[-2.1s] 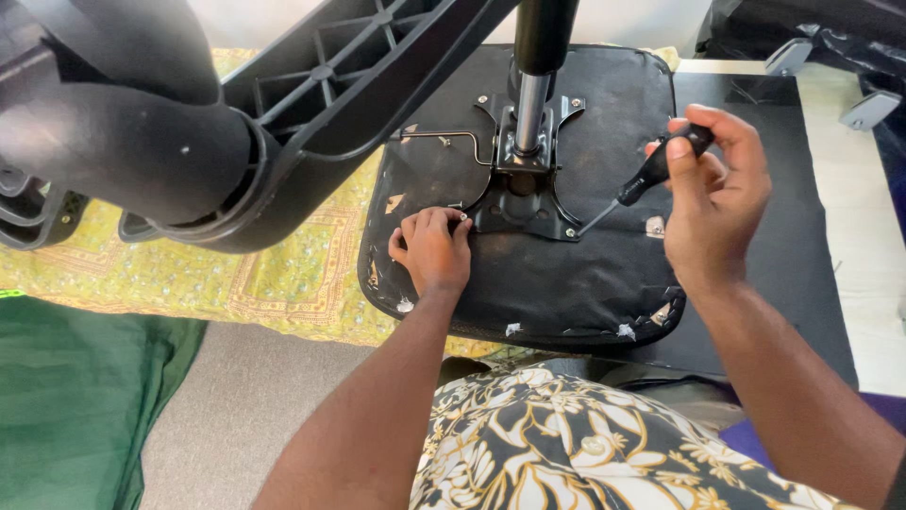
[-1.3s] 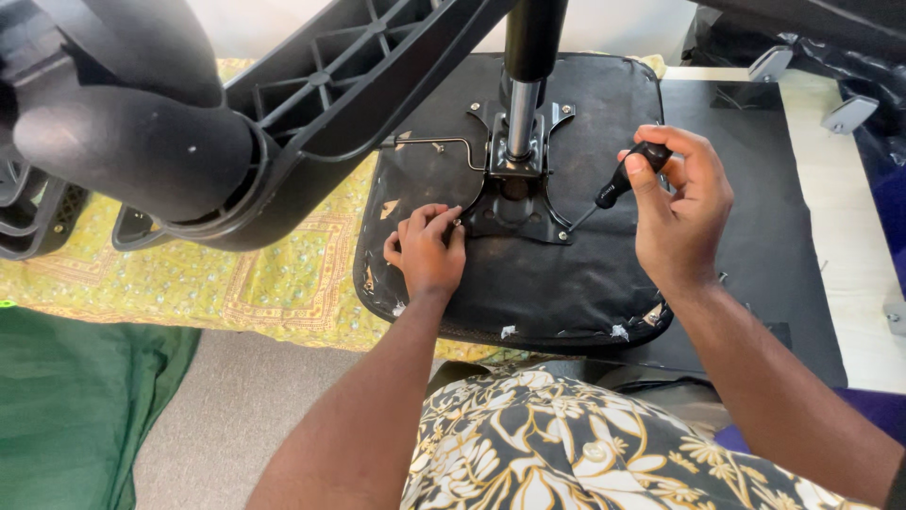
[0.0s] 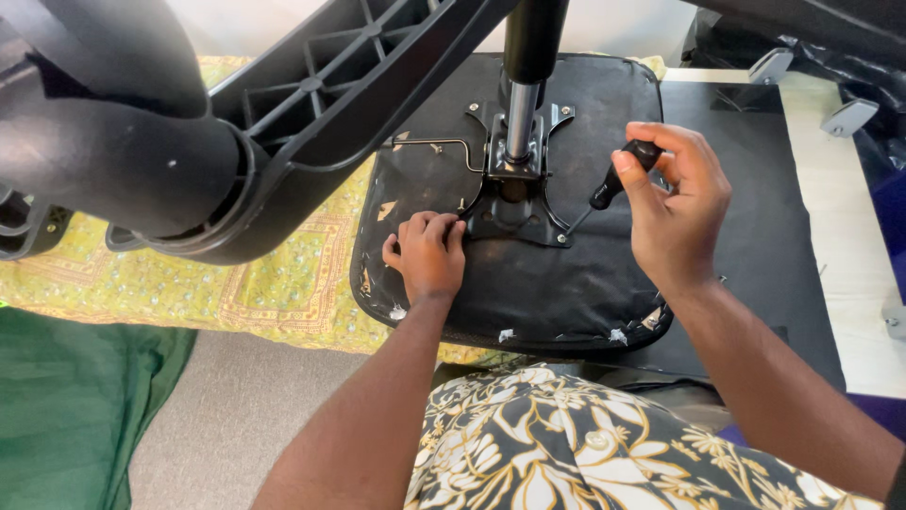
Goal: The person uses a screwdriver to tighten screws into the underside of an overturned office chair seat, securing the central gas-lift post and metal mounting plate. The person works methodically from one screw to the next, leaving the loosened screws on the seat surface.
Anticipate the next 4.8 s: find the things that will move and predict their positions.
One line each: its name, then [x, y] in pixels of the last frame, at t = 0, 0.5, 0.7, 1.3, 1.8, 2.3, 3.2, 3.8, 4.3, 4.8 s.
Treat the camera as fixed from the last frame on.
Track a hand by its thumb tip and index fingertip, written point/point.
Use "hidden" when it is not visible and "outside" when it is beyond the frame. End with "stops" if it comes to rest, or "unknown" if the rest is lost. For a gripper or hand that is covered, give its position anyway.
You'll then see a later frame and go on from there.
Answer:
black-handled screwdriver: [612, 186] [614, 185] [616, 184] [604, 190] [604, 185] [595, 185] [585, 184] [586, 182] [583, 188] [590, 177]
right hand: [620, 156]/[632, 135] [625, 154]/[640, 133] [627, 153]/[643, 131] [610, 159]/[622, 139] [618, 156]/[603, 124] [595, 157]/[615, 107] [578, 151]/[592, 129] [608, 143]/[593, 128] [577, 153]/[586, 132] [616, 139]/[599, 118]

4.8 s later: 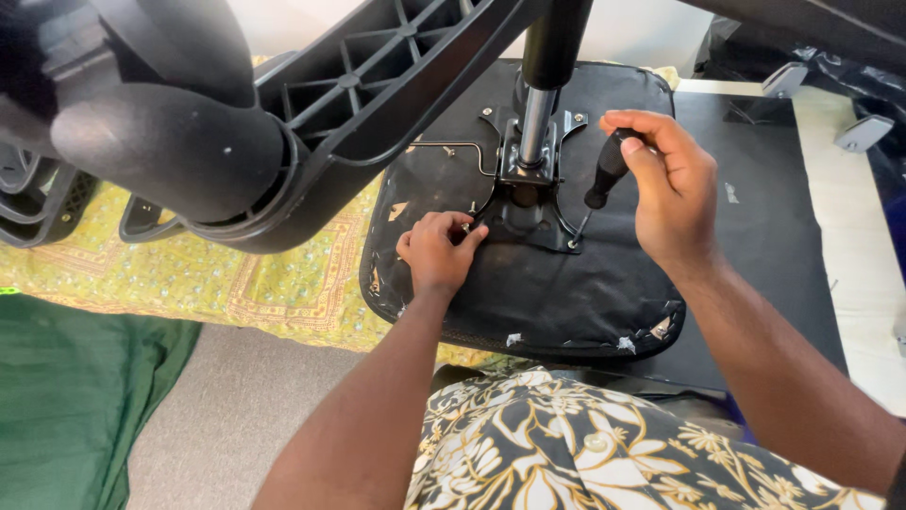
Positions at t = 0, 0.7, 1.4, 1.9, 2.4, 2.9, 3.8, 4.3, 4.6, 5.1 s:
silver screw: [464, 227] [466, 226] [466, 230] [468, 231] [466, 234] [451, 223] [446, 238] [442, 247] stops
left hand: [485, 230]/[469, 227] [474, 232]/[462, 235] [474, 233]/[465, 235] [483, 237]/[466, 238] [482, 242]/[462, 239] [459, 226]/[450, 227] [456, 222]/[444, 219] [578, 253]/[568, 237] [572, 262]/[566, 254] [570, 263]/[564, 254]
right hand: [630, 145]/[614, 124] [609, 152]/[600, 133] [614, 144]/[616, 139] [613, 145]/[617, 133] [612, 145]/[612, 133] [614, 148]/[615, 135] [612, 152]/[619, 119] [606, 151]/[616, 119] [619, 152]/[606, 130] [593, 162]/[597, 137]

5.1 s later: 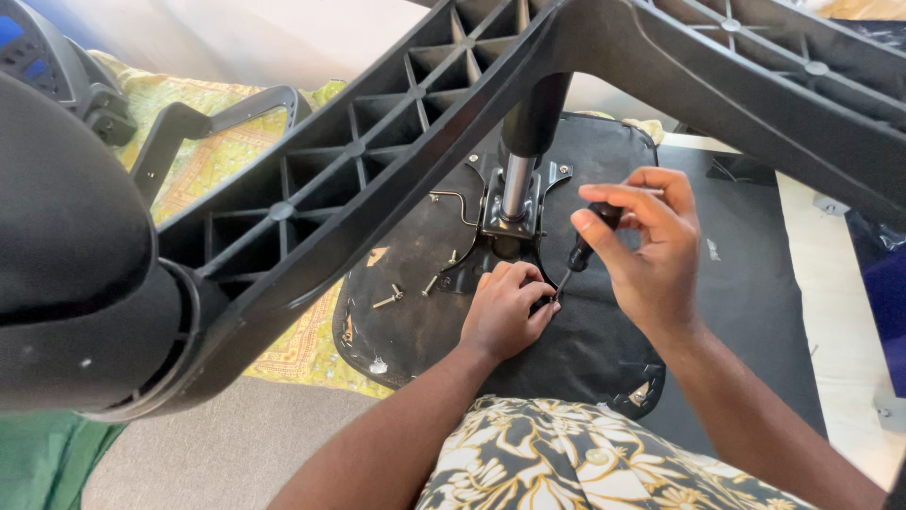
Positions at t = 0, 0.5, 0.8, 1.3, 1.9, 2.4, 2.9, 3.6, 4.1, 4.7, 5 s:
right hand: [581, 221]/[586, 198] [584, 210]/[583, 188] [606, 210]/[584, 188] [613, 214]/[589, 194] [589, 206]/[582, 185] [577, 208]/[584, 184] [583, 214]/[597, 171] [584, 203]/[592, 181] [581, 209]/[605, 163] [614, 210]/[596, 192] [594, 212]/[622, 162]

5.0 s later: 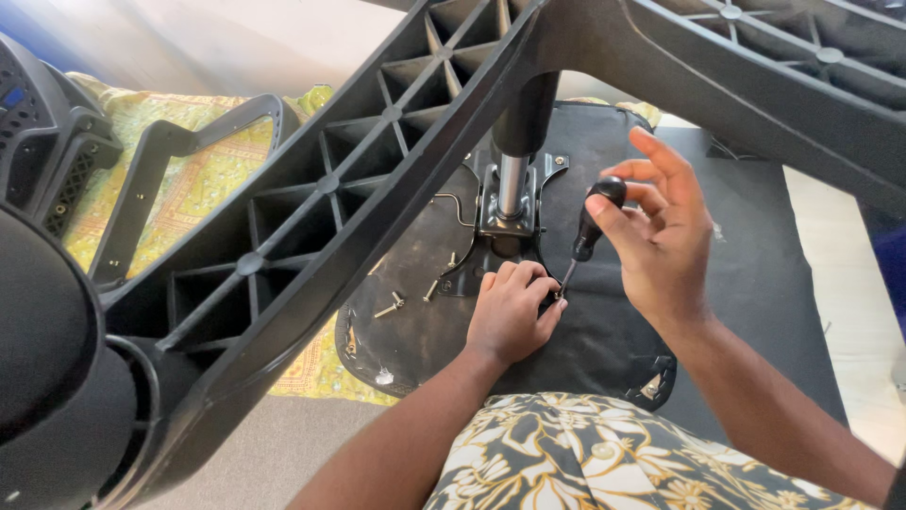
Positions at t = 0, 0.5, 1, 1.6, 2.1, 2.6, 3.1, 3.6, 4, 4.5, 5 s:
right hand: [598, 206]/[626, 151] [630, 201]/[624, 165] [604, 204]/[607, 161] [614, 195]/[596, 170] [598, 192]/[581, 166] [581, 208]/[585, 187] [613, 182]/[597, 171] [610, 185]/[586, 170] [613, 187]/[599, 169] [610, 184]/[595, 167] [601, 190]/[598, 184]

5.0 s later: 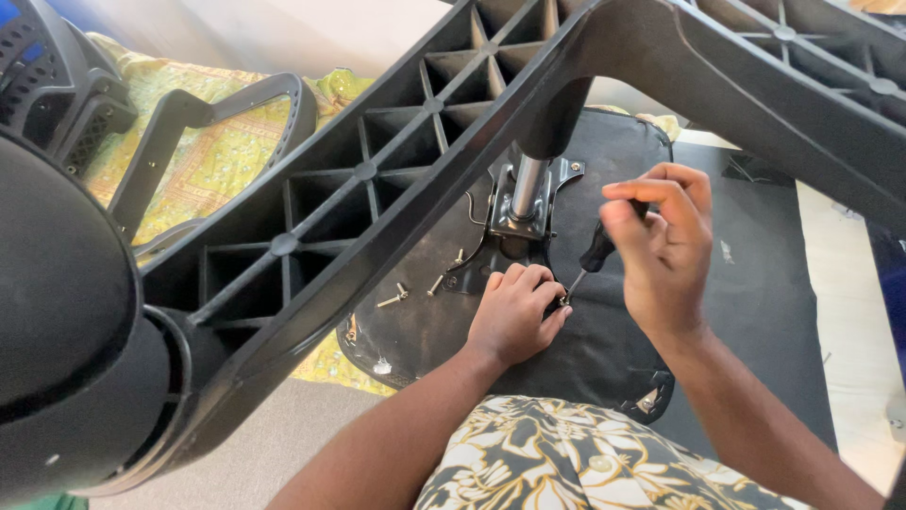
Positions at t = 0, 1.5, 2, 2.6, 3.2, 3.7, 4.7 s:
right hand: [613, 204]/[610, 198] [616, 224]/[638, 177] [637, 227]/[654, 181] [628, 226]/[624, 200] [607, 209]/[619, 174] [609, 202]/[606, 174] [632, 198]/[635, 165]

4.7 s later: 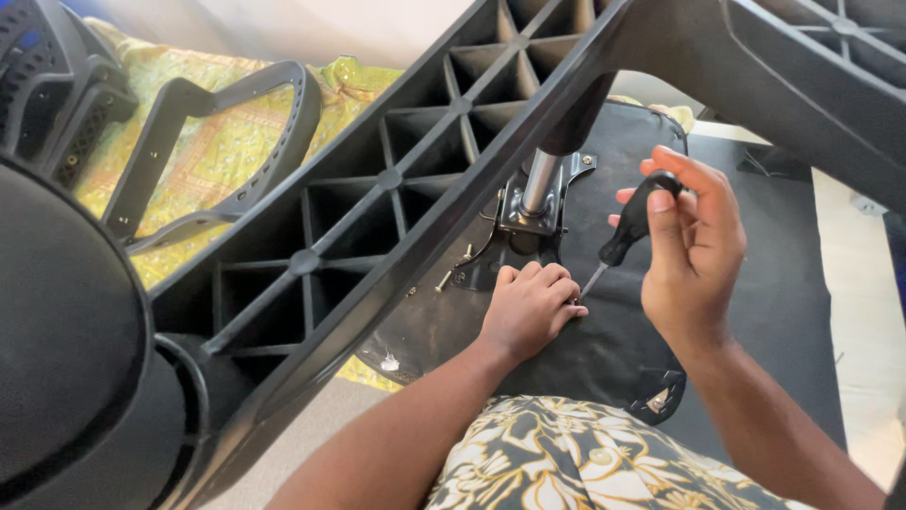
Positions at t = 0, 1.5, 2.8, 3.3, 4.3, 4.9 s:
black-handled screwdriver: [623, 238] [685, 316] [796, 423] [799, 445] [772, 428] [779, 443]
silver screw: [578, 302] hidden [644, 424] stops
left hand: [587, 312]/[572, 300] [538, 294]/[527, 293] [663, 402]/[664, 392] [661, 403]/[660, 398] [657, 409]/[646, 399] [653, 407]/[644, 396]
right hand: [656, 194]/[659, 160] [701, 306]/[758, 265] [794, 412]/[856, 394] [821, 423]/[835, 396] [767, 419]/[784, 384] [773, 432]/[795, 387]

